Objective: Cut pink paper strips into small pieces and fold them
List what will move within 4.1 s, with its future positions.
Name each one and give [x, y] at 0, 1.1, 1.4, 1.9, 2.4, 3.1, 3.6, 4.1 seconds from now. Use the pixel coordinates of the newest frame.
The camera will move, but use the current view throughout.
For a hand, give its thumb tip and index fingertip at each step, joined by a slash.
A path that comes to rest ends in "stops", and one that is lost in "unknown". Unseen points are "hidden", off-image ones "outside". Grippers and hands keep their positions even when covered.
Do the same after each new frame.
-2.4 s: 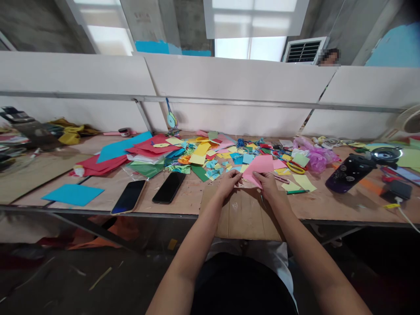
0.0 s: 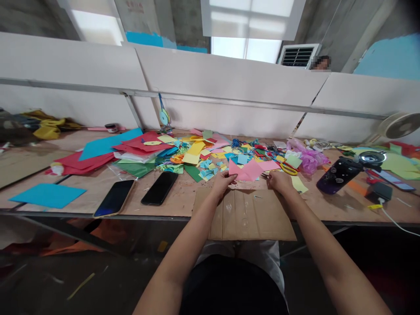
small pink thread snips: [266, 176] [258, 184] [263, 179] [259, 181] [258, 181] [257, 181] [255, 181] [253, 180]
right hand: [270, 179]/[269, 178] [248, 178]/[252, 181] [257, 176]/[258, 176] [261, 180]/[258, 188] [258, 179]/[255, 187] stops

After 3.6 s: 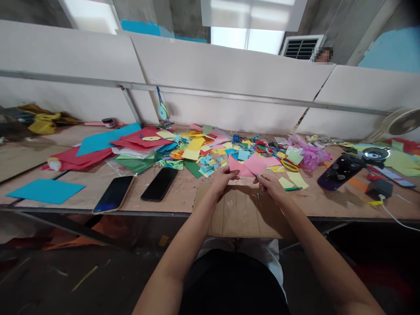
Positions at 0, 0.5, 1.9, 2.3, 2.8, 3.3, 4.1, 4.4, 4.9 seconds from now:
small pink thread snips: [257, 177] [255, 177] [254, 175] [253, 175] [253, 175] [256, 173] [259, 171] [264, 170] [268, 174]
small pink paper rectangle: hidden hidden hidden hidden hidden hidden [263, 164] [270, 162] [307, 184]

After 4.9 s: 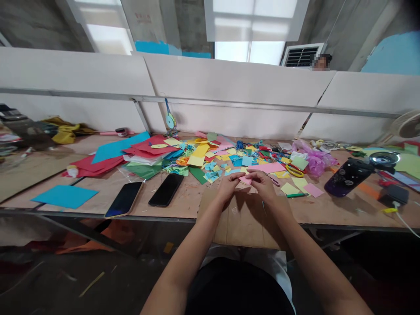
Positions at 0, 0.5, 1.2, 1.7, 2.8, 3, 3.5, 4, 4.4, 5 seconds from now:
pink paper sheet with a pointed fold: [246, 178] [249, 179] [247, 165] [241, 161] [249, 155] [249, 155] [249, 156] [251, 155] stops
left hand: [242, 179]/[245, 174] [246, 176]/[241, 181] [246, 165]/[242, 170] [241, 162]/[239, 168] [247, 156]/[245, 162] [248, 156]/[246, 163] stops
right hand: [250, 181]/[247, 177] [255, 181]/[252, 177] [250, 162]/[251, 167] [251, 180]/[249, 178] [250, 159]/[248, 154] [251, 157]/[252, 158] [251, 160]/[253, 160] [253, 157]/[255, 161] [253, 158]/[257, 156] [255, 154]/[257, 159]

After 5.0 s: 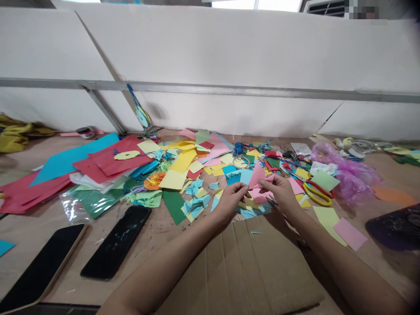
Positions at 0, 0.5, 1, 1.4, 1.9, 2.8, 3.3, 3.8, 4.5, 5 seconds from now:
right hand: [259, 180]/[263, 184] [259, 180]/[263, 184] [256, 182]/[259, 187] [253, 186]/[256, 189] [255, 185]/[258, 187] [256, 183]/[261, 187] [251, 187]/[253, 192] [253, 189]/[257, 189] [258, 187]/[259, 183] [260, 184]/[262, 182]

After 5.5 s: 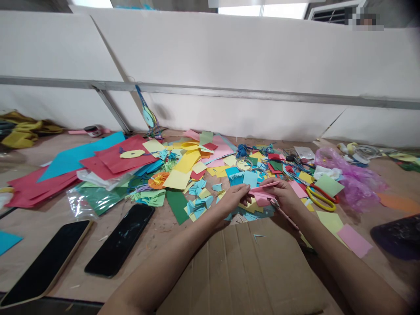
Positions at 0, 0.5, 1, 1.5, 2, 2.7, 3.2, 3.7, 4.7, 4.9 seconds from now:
right hand: [263, 189]/[263, 187] [262, 192]/[258, 185] [261, 187]/[259, 183] [263, 187]/[261, 183] [262, 187]/[261, 183] [267, 180]/[264, 181] [259, 187]/[262, 191] [260, 187]/[261, 191] [267, 181]/[269, 187] [266, 181]/[269, 188]

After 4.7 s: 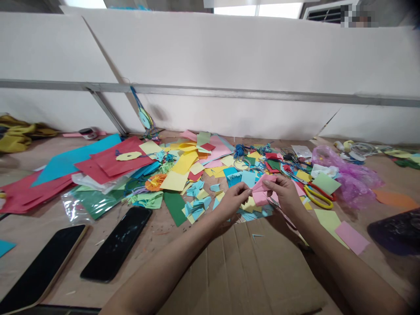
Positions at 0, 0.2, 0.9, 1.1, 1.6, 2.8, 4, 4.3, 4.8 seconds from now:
pink paper sheet with a pointed fold: [261, 184] [261, 184] [258, 188] [258, 188] [259, 188] [262, 195] [267, 214] [262, 210] [260, 202]
left hand: [255, 189]/[249, 196] [253, 188]/[249, 197] [257, 189]/[252, 197] [255, 188]/[250, 197] [255, 190]/[250, 198] [262, 193]/[252, 202] [270, 215]/[257, 220] [263, 208]/[250, 212] [259, 199]/[248, 204]
right hand: [264, 181]/[266, 187] [264, 181]/[266, 188] [255, 188]/[256, 193] [255, 188]/[257, 193] [255, 188]/[257, 192] [262, 191]/[264, 193] [263, 210]/[266, 211] [294, 201]/[297, 208] [291, 216]/[290, 217]

